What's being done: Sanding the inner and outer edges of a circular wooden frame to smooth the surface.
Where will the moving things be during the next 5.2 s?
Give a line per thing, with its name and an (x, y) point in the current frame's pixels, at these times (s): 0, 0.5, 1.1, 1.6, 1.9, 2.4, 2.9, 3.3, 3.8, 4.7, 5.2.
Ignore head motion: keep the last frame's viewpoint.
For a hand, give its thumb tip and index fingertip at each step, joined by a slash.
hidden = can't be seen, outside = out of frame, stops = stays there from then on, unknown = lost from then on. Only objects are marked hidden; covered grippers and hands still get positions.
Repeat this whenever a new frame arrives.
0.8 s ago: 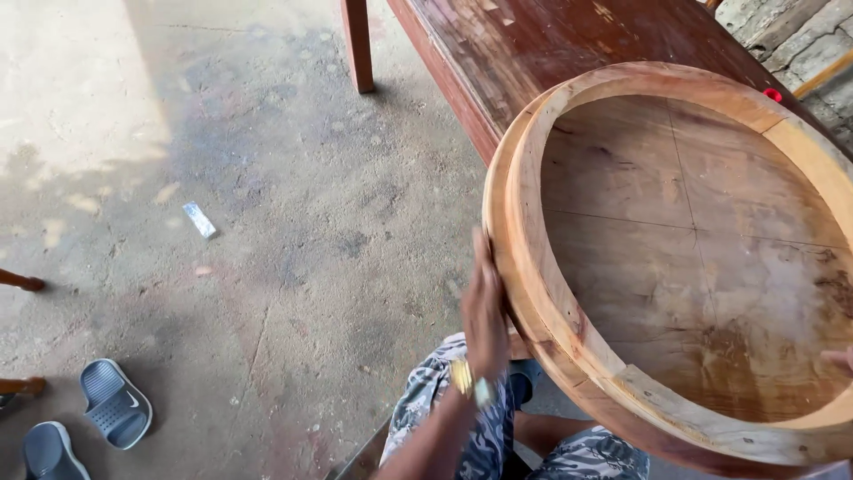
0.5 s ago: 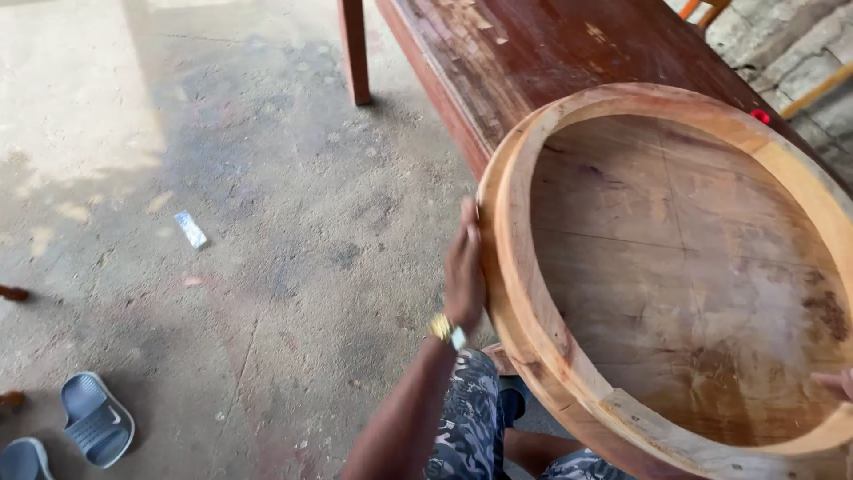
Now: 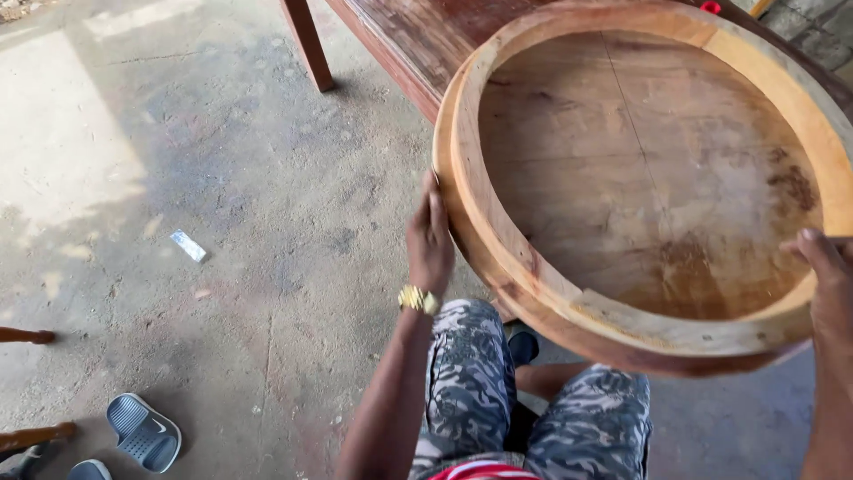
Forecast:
circular wooden frame: (646, 184) (647, 164) (710, 198) (710, 198) (710, 198) (710, 198) (710, 198) (682, 199) (658, 199) (650, 177) (642, 175)
worn brown sandpaper piece: hidden (492, 243) (469, 264) (595, 237) (607, 219) (701, 354) (473, 236) hidden hidden hidden hidden
left hand: (434, 193)/(429, 169) (494, 262)/(476, 225) (456, 271)/(462, 251) (588, 234)/(576, 239) (603, 204)/(603, 216) (676, 352)/(681, 352) (459, 238)/(458, 234) (427, 138)/(422, 146) (464, 221)/(462, 213) (457, 164)/(456, 146) (465, 199)/(457, 175)
right hand: (808, 243)/(795, 252) (802, 223)/(790, 237) (746, 428)/(736, 423) (683, 388)/(666, 382) (700, 374)/(684, 374) (721, 421)/(741, 383) (562, 303)/(607, 261) (685, 303)/(700, 306) (773, 295)/(773, 295) (590, 292)/(595, 238) (583, 290)/(595, 239)

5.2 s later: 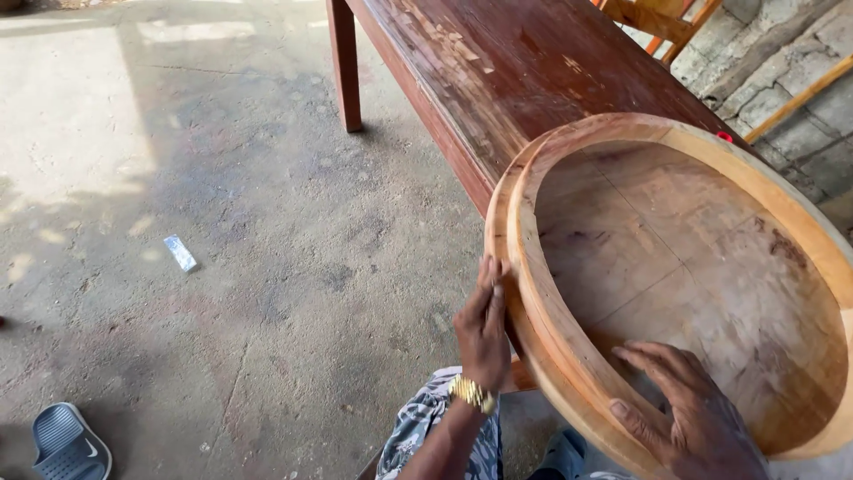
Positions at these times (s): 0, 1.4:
left hand: (496, 280)/(490, 254) (494, 246)/(487, 224)

